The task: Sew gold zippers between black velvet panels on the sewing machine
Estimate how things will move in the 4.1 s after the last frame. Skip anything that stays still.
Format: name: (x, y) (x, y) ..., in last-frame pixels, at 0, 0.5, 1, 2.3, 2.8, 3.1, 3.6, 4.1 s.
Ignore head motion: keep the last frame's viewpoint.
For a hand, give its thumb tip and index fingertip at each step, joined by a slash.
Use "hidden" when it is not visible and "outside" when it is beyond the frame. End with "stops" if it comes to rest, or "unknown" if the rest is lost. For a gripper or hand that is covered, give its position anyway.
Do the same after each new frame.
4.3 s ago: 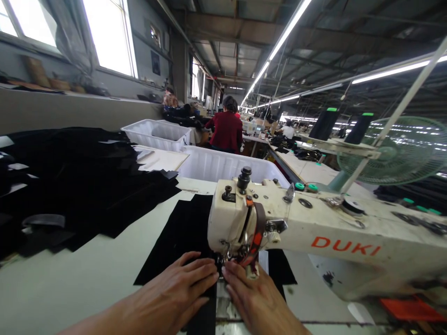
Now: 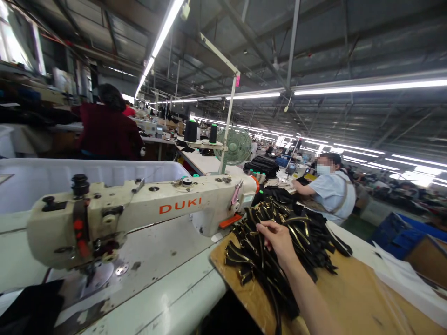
gold zipper on black tape: (263, 251) (132, 332) outside (88, 330) (88, 329) (83, 330) (89, 322) (89, 320)
black velvet panel with leather trim and white label: (31, 312) (31, 312) hidden outside outside outside outside outside
right hand: (256, 226)/(255, 230) outside (98, 319)/(95, 296) outside/(76, 323) outside/(76, 324) (100, 307)/(82, 298) (91, 306)/(84, 289) (96, 302)/(86, 286)

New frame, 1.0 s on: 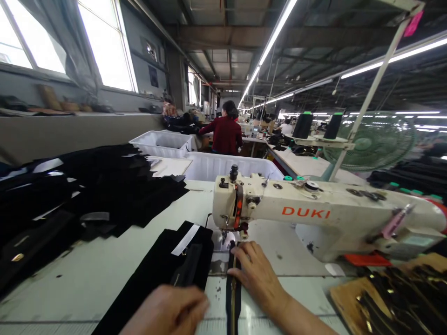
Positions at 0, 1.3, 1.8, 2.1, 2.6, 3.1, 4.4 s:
gold zipper on black tape: (233, 294) (227, 276) (227, 275) (227, 275) (227, 270) (227, 269) (245, 287)
black velvet panel with leather trim and white label: hidden (185, 266) (187, 267) (187, 268) (188, 261) (188, 261) (177, 284)
right hand: (230, 271)/(229, 253) (226, 281)/(222, 265) (227, 281)/(222, 266) (234, 265)/(225, 250) (227, 259)/(223, 243) (229, 258)/(224, 241) (256, 307)/(244, 306)

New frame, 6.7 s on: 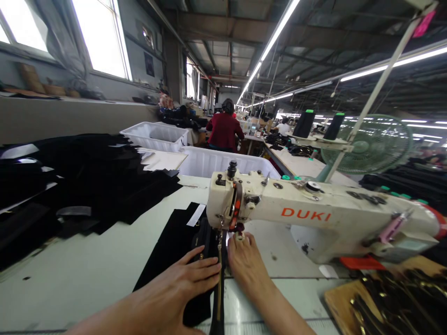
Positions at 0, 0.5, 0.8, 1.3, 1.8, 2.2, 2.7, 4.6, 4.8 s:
gold zipper on black tape: (219, 277) (218, 280) (219, 278) (219, 274) (218, 256) (219, 249) (219, 243) (221, 253) (222, 254)
black velvet panel with leather trim and white label: (178, 261) (177, 265) (177, 267) (176, 256) (183, 234) (183, 229) (183, 224) (258, 252) (259, 252)
left hand: outside/(228, 279) outside/(231, 284) outside/(231, 286) outside/(227, 285) (204, 298)/(223, 251) (205, 291)/(221, 252) (203, 282)/(220, 242) (126, 196)/(115, 202) (130, 199)/(120, 201)
right hand: (232, 248)/(224, 241) (230, 246)/(230, 248) (228, 231)/(231, 233) (229, 266)/(219, 258) (231, 258)/(217, 245) (229, 265)/(213, 253) (236, 268)/(216, 244) (223, 281)/(217, 267) (223, 283)/(219, 271)

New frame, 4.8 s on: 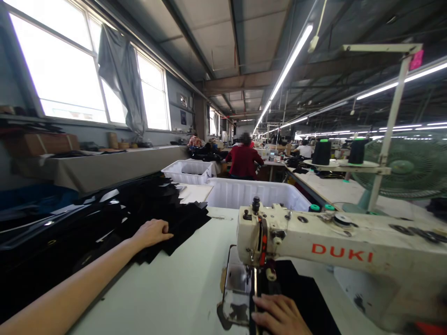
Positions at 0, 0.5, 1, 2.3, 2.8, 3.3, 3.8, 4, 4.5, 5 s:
gold zipper on black tape: (255, 298) (254, 296) outside (253, 318) (253, 313) (253, 313) (254, 309) (253, 308) outside (258, 333)
black velvet panel with leather trim and white label: (297, 300) (298, 304) outside (299, 320) (297, 315) (296, 313) (293, 304) (294, 305) (301, 329) outside
plain black velvet panel: (159, 233) hidden hidden (215, 301) (216, 300) (215, 300) (217, 292) (216, 292) (212, 317) (212, 330)
right hand: outside/(254, 319) (256, 334)/(248, 307) outside/(249, 322) (263, 334)/(248, 300) (254, 326)/(252, 300) (254, 324)/(251, 298) (257, 307)/(251, 285) (256, 309)/(250, 287) (259, 310)/(249, 285) outside

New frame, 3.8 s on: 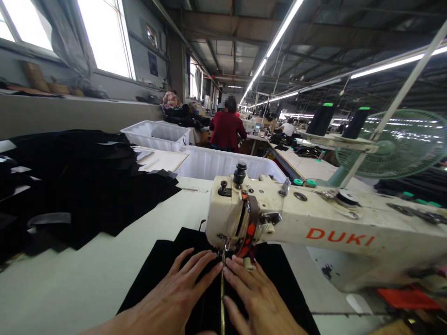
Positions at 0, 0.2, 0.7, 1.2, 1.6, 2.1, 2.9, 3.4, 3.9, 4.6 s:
gold zipper on black tape: (223, 298) (223, 296) (223, 334) (226, 327) (228, 297) (222, 325) outside (223, 294) (222, 276) (223, 259)
black velvet panel with leather trim and white label: (271, 290) (270, 289) (276, 315) outside (288, 323) outside outside (282, 315) (272, 289) (268, 269)
plain black velvet panel: (175, 284) (174, 283) (165, 315) outside outside outside outside (164, 315) (171, 282) (183, 255)
left hand: outside/(228, 266) outside/(227, 267) (209, 329)/(225, 266) outside outside outside outside unknown
right hand: (228, 295)/(222, 270) (225, 296)/(221, 270) (229, 296)/(220, 268) outside outside outside outside outside (223, 330)/(218, 332) (227, 277)/(217, 275)

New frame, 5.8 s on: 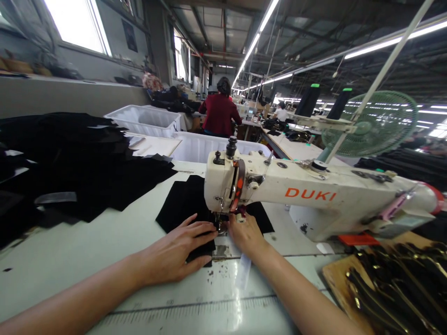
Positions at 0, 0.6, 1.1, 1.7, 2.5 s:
left hand: (208, 259)/(222, 237) (212, 259)/(224, 234) (209, 254)/(221, 233) (205, 238)/(219, 232) (208, 236)/(221, 231)
right hand: (230, 220)/(226, 216) (229, 224)/(231, 220) (230, 230)/(233, 216) (223, 229)/(220, 228) (223, 227)/(218, 226)

